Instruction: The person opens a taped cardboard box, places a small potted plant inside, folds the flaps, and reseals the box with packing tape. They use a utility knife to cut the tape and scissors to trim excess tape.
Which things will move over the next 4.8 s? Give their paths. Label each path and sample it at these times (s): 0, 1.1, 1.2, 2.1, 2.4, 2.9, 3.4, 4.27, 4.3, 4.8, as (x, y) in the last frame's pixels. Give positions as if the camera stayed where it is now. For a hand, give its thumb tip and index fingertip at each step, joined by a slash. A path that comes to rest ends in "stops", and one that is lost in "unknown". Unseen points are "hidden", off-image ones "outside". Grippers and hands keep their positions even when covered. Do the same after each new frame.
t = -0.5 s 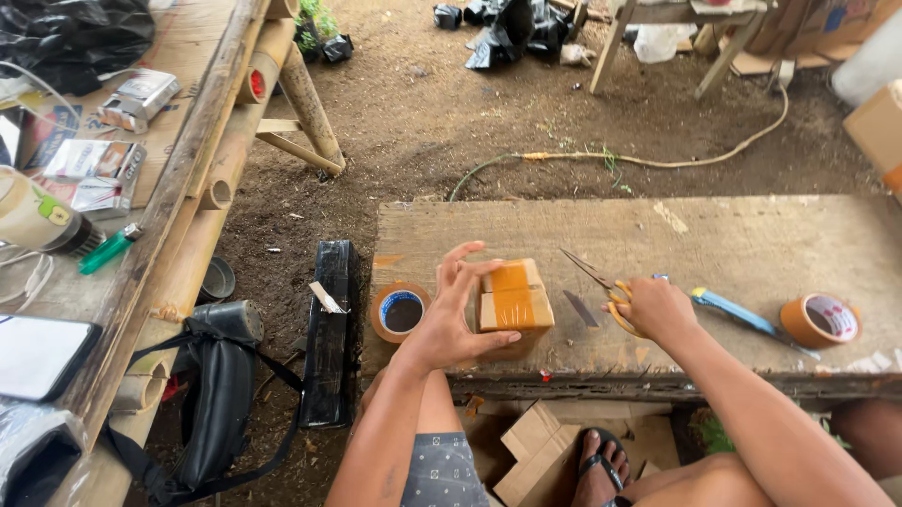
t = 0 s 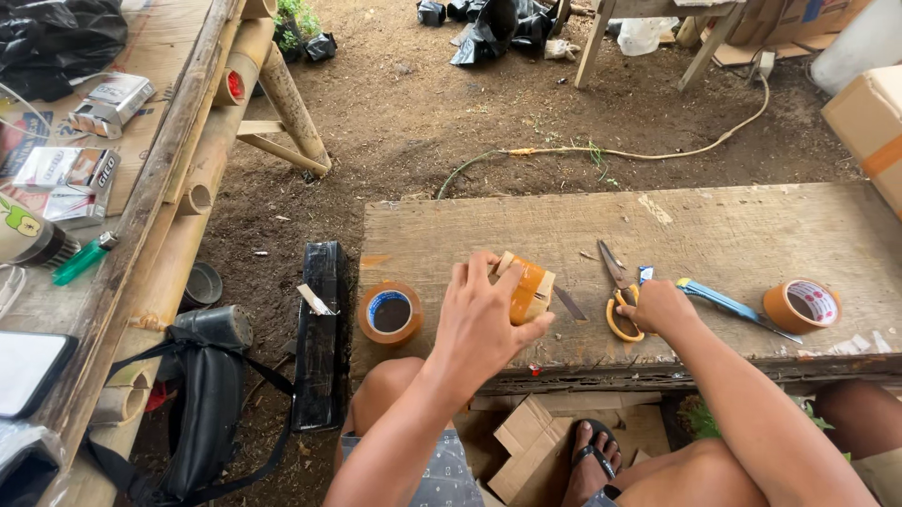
small taped cardboard box: (521, 293) (495, 292) (500, 292) (471, 284) stops
brown tape roll with blue core: (389, 313) (389, 313) (389, 313) (391, 312) (376, 314) (498, 352) (486, 418) (531, 343) (533, 340) (524, 342)
left hand: (548, 319)/(514, 266) (473, 318)/(497, 216) (479, 310)/(506, 221) (388, 289)/(370, 267) (355, 305)/(348, 285) (467, 378)/(456, 331) (450, 376)/(455, 372) (460, 193)/(453, 210) (462, 188)/(455, 205) (460, 183)/(454, 200)
right hand: (604, 311)/(651, 315) (536, 326)/(552, 239) (516, 322)/(531, 233) (573, 365)/(585, 355) (536, 387)/(552, 368) (516, 396)/(521, 347) (509, 506)/(494, 430) (545, 349)/(532, 340) (548, 348)/(533, 336) (541, 333)/(522, 342)

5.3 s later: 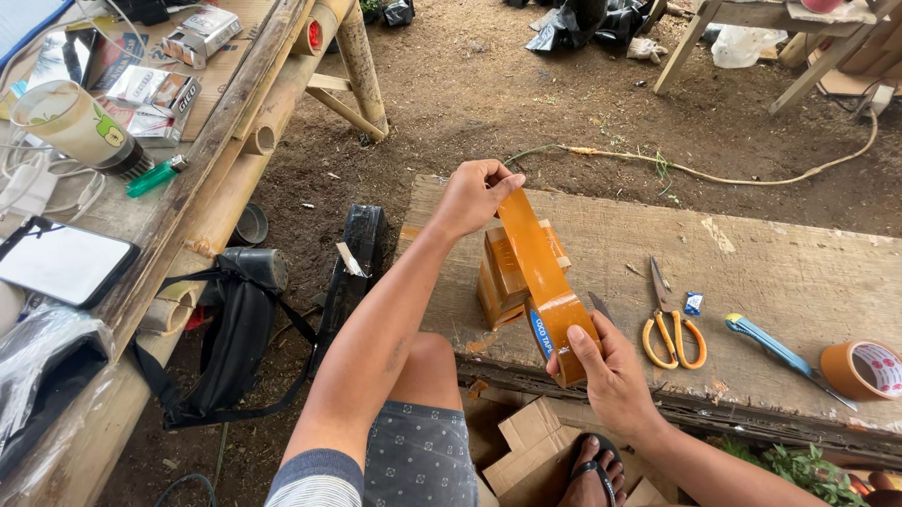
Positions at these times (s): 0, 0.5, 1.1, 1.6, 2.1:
small taped cardboard box: (512, 275) (512, 275) (518, 271) (517, 273) (526, 262)
left hand: (523, 178)/(514, 190) (524, 191)/(518, 203) (522, 227)/(519, 239) (505, 227)/(505, 225) (488, 227)/(512, 227)
right hand: (576, 330)/(557, 334) (573, 340)/(556, 340) (566, 349)/(554, 348) (563, 336)/(551, 335) (563, 336)/(552, 340)

